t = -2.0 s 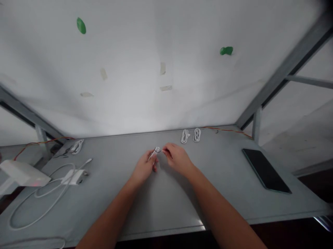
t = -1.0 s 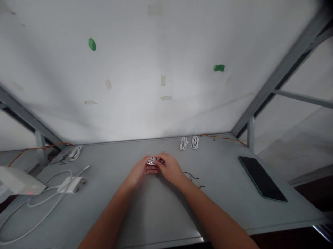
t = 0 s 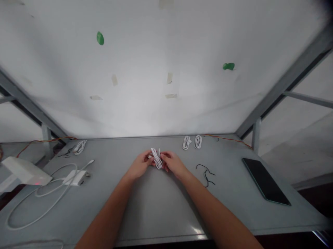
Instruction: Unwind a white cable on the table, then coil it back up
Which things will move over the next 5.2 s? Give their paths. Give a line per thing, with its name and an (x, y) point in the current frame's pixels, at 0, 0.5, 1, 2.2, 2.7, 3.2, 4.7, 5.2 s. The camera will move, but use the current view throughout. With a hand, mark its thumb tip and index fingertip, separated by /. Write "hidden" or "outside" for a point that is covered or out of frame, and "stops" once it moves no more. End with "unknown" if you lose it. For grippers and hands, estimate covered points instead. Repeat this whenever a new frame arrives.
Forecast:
white cable: (157, 158) (161, 161) (158, 160) (155, 157) (152, 152) (149, 154) (154, 152) (151, 163)
left hand: (158, 158)/(158, 153) (160, 160)/(162, 153) (161, 161)/(158, 159) (155, 153)/(152, 152) (144, 150)/(145, 146) (111, 155)/(111, 151) (130, 157)/(129, 160) unknown
right hand: (158, 155)/(158, 155) (156, 159)/(155, 160) (157, 161)/(158, 164) (154, 159)/(160, 157) (165, 147)/(166, 151) (201, 140)/(200, 142) (181, 142)/(181, 145) (211, 138)/(209, 142)

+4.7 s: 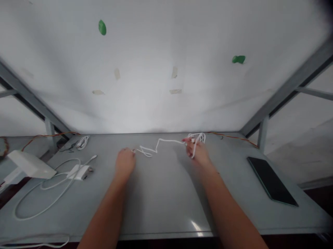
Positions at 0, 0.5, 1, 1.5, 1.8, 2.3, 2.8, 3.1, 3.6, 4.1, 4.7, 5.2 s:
white cable: (157, 149) (154, 160) (153, 160) (153, 162) (152, 161) (153, 163) (147, 170) (148, 171) (149, 169) (152, 165) (157, 165) (158, 164)
right hand: (185, 139)/(185, 142) (216, 136)/(214, 139) (219, 134)/(222, 137) (214, 133)/(216, 135) (209, 134)/(215, 136) (210, 132)/(208, 134) (195, 137)/(196, 141) (200, 137)/(199, 140) (199, 139)/(203, 142) (183, 147)/(187, 148) (168, 153)/(167, 154) (171, 151)/(172, 150)

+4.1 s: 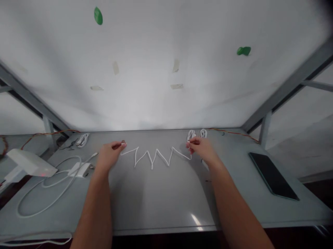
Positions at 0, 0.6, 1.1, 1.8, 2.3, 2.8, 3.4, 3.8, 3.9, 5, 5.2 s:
white cable: (153, 162) (158, 162) (160, 160) (164, 161) (164, 157) (166, 152) (167, 152) (162, 148) (161, 146) (162, 149) (163, 150)
black twist tie: (211, 161) (211, 161) (211, 161) (211, 161) (211, 161) (211, 161) (211, 161) (212, 160) (210, 145) hidden hidden
left hand: (126, 145)/(125, 145) (159, 154)/(161, 154) (155, 149)/(156, 149) (161, 153)/(162, 156) (165, 150)/(167, 149) (159, 146)/(162, 151) (165, 148)/(167, 154) (161, 145)/(163, 148) (160, 145)/(163, 145) (159, 148)/(162, 150) (161, 153)/(164, 155)
right hand: (185, 144)/(188, 144) (170, 150)/(169, 150) (172, 147)/(174, 147) (164, 161)/(164, 156) (165, 144)/(165, 151) (169, 144)/(166, 148) (187, 150)/(189, 148) (205, 152)/(215, 151) (201, 143)/(208, 145) (165, 155)/(161, 157) (167, 155)/(162, 156)

